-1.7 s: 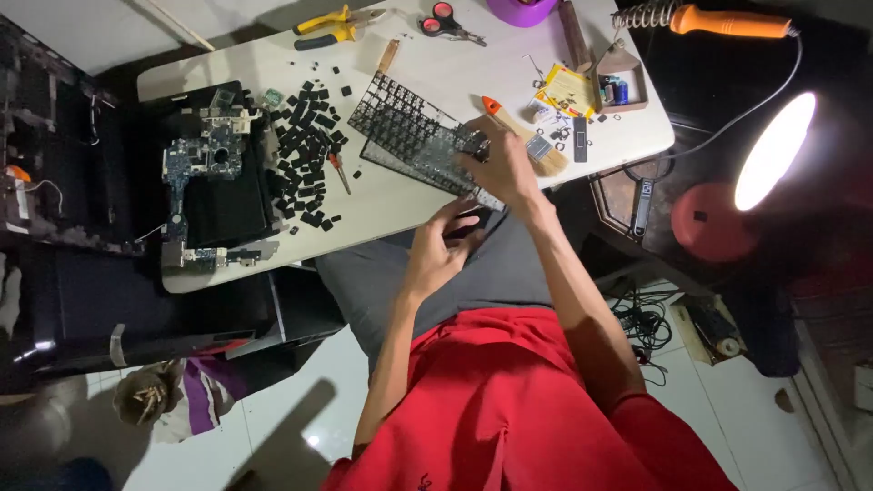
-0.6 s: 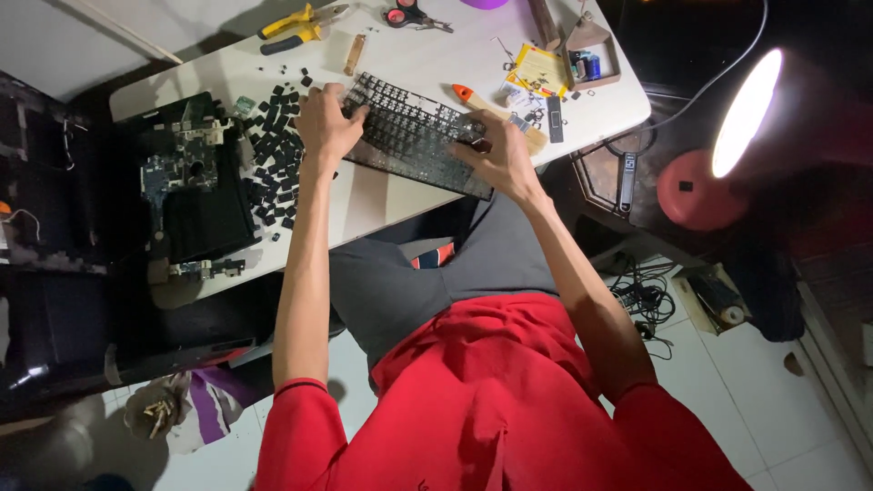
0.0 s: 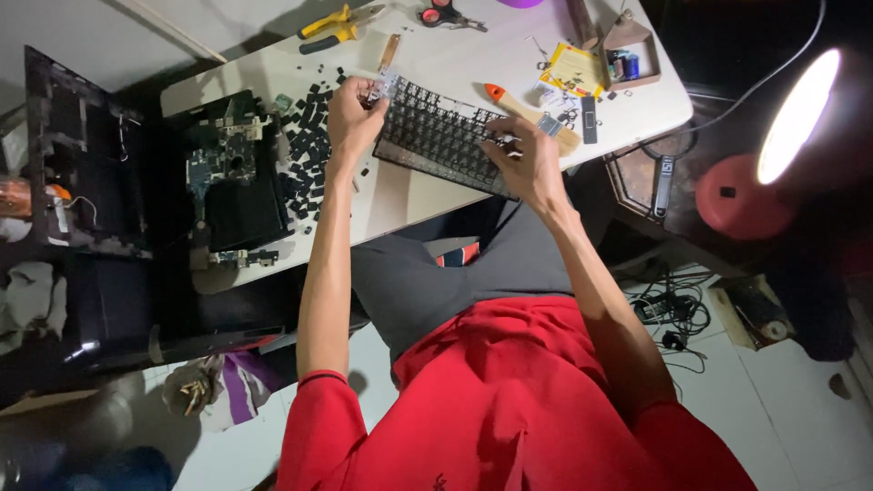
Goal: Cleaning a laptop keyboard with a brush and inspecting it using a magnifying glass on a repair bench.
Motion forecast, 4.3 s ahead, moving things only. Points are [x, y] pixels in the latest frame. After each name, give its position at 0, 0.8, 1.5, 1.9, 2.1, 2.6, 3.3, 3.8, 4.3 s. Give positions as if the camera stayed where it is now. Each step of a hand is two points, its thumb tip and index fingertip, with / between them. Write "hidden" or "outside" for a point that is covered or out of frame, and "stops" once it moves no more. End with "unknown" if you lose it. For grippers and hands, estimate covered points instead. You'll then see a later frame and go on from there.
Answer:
black laptop keyboard without keycaps: [445, 136] [451, 150] [454, 148] [454, 149] [454, 149] [454, 157] [482, 166] [453, 156] [445, 168]
left hand: [386, 99]/[375, 87] [388, 127]/[384, 117] [394, 123]/[374, 104] [503, 206]/[483, 127] [501, 206]/[489, 126] [491, 212]/[498, 126] [500, 135]/[490, 120] [439, 121]/[434, 134] [423, 123]/[427, 133]
right hand: [486, 144]/[486, 123] [511, 163]/[512, 150] [530, 162]/[533, 144] [546, 153]/[552, 135] [545, 141]/[545, 131] [539, 165]/[553, 163] [544, 126]/[544, 130] [492, 121]/[497, 123] [466, 122]/[470, 121]

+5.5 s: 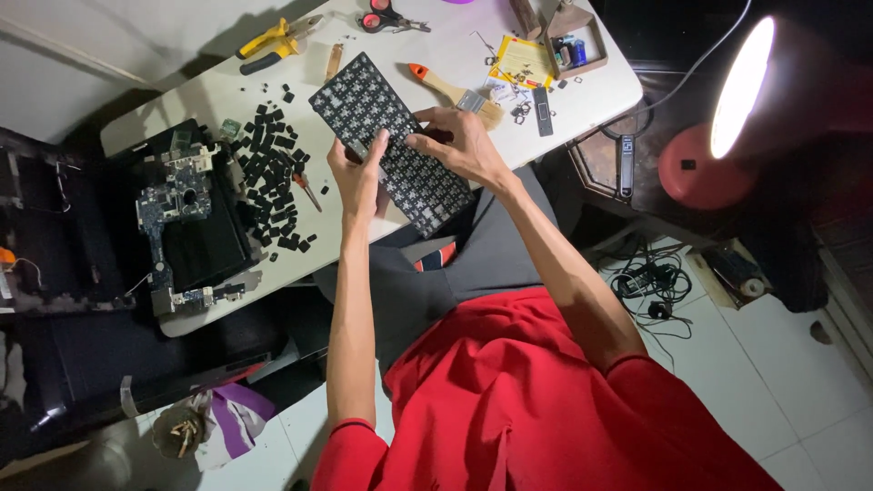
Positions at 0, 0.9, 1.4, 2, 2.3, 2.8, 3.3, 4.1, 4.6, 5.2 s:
black laptop keyboard without keycaps: [393, 146] [377, 140] [375, 136] [368, 130] [364, 132] [356, 131] [356, 131] [362, 132] [368, 130] [372, 130]
left hand: [382, 124]/[341, 131] [364, 139]/[357, 135] [361, 140]/[356, 140] [366, 127]/[342, 126] [354, 128]/[326, 148] [348, 128]/[328, 150] [354, 128]/[327, 150] [357, 126]/[334, 145] [347, 137]/[337, 157] [341, 149]/[340, 160]
right hand: [407, 139]/[411, 120] [406, 144]/[408, 126] [416, 156]/[419, 131] [420, 162]/[427, 103] [427, 153]/[437, 98] [436, 141]/[444, 135] [442, 129]/[446, 133] [424, 157]/[430, 115] [440, 147]/[447, 109] [445, 139]/[455, 99]

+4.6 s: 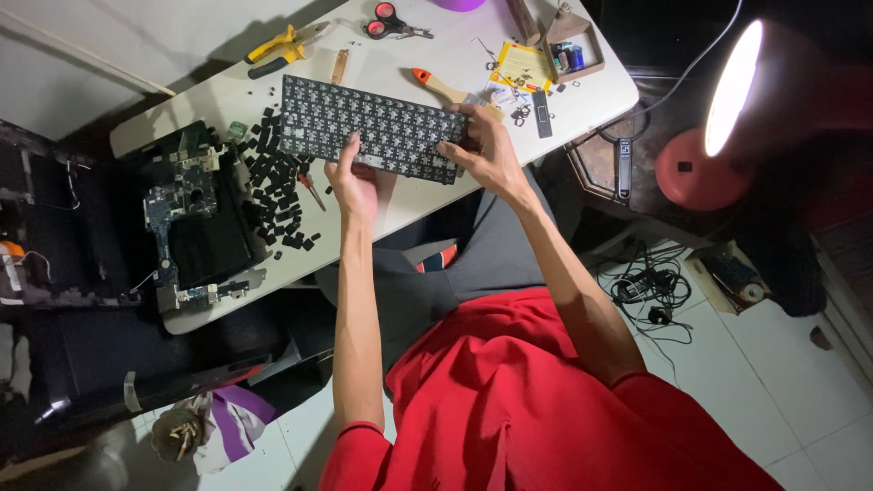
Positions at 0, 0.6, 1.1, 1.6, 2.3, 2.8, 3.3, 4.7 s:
black laptop keyboard without keycaps: [372, 130] [377, 130] [371, 132] [373, 134] [380, 141] [386, 142] [389, 144] [393, 140]
left hand: [352, 137]/[342, 157] [345, 149]/[345, 161] [357, 160]/[351, 158] [355, 161]/[350, 167] [358, 159]/[345, 179] [357, 160]/[349, 178] [371, 169]/[364, 166] [367, 172]/[360, 156]
right hand: [443, 146]/[450, 110] [448, 139]/[458, 100] [447, 132]/[458, 96] [446, 135]/[455, 97] [445, 135]/[451, 111] [442, 137]/[443, 137] [434, 146]/[439, 147] [437, 143]/[441, 144]

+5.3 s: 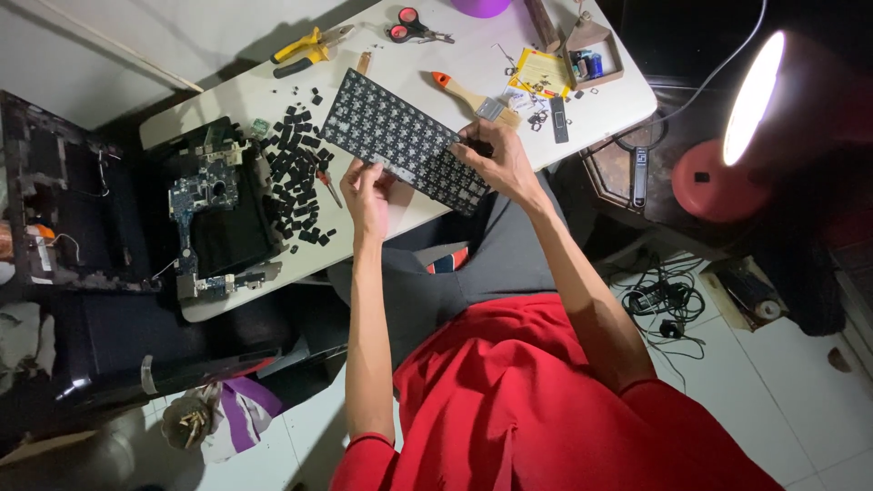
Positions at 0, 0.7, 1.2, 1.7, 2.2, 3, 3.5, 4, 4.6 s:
black laptop keyboard without keycaps: [411, 140] [413, 141] [410, 146] [406, 150] [405, 156] [404, 154] [396, 160] [395, 165] [388, 157]
black magnifying glass: [641, 147] [641, 147] [641, 147] [641, 147] [641, 147] [641, 147] [641, 147] [638, 147] [630, 183]
left hand: [376, 173]/[373, 157] [380, 168]/[369, 151] [376, 155]/[367, 147] [367, 152]/[367, 155] [379, 152]/[369, 162] [380, 142]/[405, 103] [365, 140]/[388, 114] [361, 146]/[389, 123] [344, 145]/[385, 113]
right hand: [455, 148]/[458, 144] [449, 146]/[455, 139] [445, 148]/[452, 138] [447, 152]/[453, 141] [443, 156]/[447, 153] [446, 150]/[444, 148] [489, 144]/[488, 133] [630, 171]/[651, 157] [617, 219]/[618, 210]

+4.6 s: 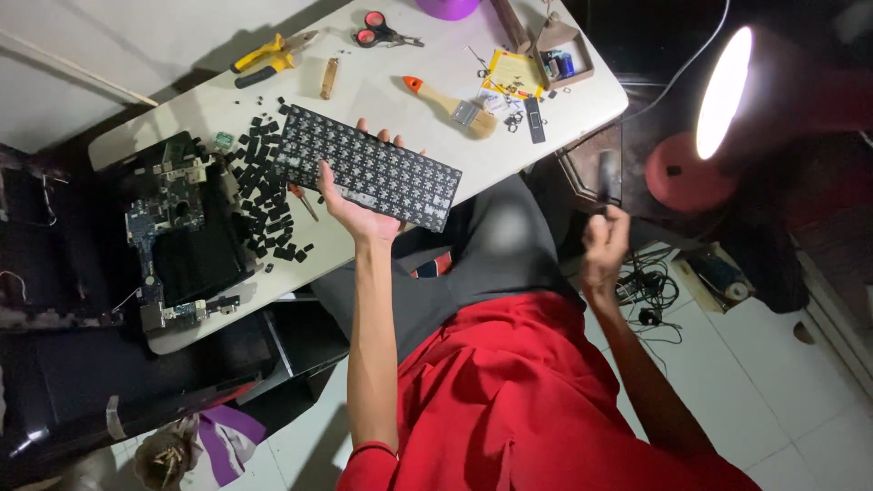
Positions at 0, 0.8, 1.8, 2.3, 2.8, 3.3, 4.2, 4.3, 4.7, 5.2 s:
black magnifying glass: [608, 181] [450, 219] [447, 216] [442, 216] [439, 215] [449, 230] [624, 159] stops
left hand: [322, 158]/[363, 122] [317, 165]/[354, 125] [315, 166]/[352, 126] [315, 167]/[354, 130] [316, 167]/[355, 132] [317, 167]/[353, 130] [321, 161]/[360, 123] [321, 156]/[363, 120] [347, 145]/[382, 117] [312, 146]/[376, 112]
right hand: [598, 217]/[598, 208] [463, 236]/[470, 214] [459, 237]/[470, 214] [457, 239]/[468, 216] [452, 238]/[463, 214] [464, 247]/[472, 226] [622, 182]/[634, 163] [619, 184]/[635, 162] [521, 150]/[521, 143] [442, 100]/[445, 90]

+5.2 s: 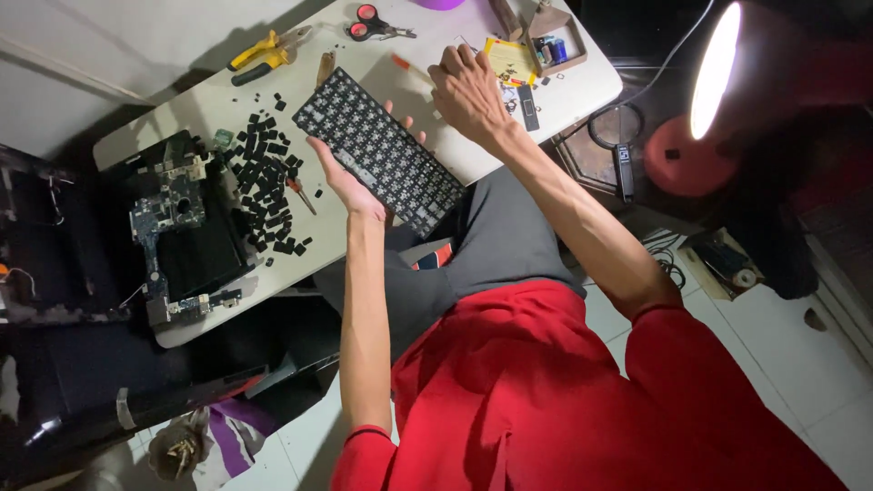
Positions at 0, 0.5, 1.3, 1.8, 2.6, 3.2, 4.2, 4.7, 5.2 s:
black laptop keyboard without keycaps: [378, 151] [366, 135] [362, 125] [371, 125] [357, 133] [360, 137] stops
wooden paintbrush with orange tip: [439, 86] [457, 144] [462, 100] [441, 137] [518, 98] [435, 82] [433, 89] [453, 103] [491, 108]
left hand: [308, 135]/[372, 100] [295, 132]/[352, 89] [379, 127]/[383, 102] [392, 127]/[405, 112] [367, 133]/[372, 128] [367, 140]/[374, 134] [369, 140]/[373, 132] [372, 140]/[375, 132] [379, 143]/[385, 134]
right hand: [440, 88]/[443, 78] [441, 154]/[441, 151] [447, 101]/[431, 102] [435, 142]/[443, 144] [511, 91]/[501, 119] [427, 84]/[427, 82] [424, 92]/[433, 88] [435, 105]/[448, 116] [468, 105]/[464, 113]

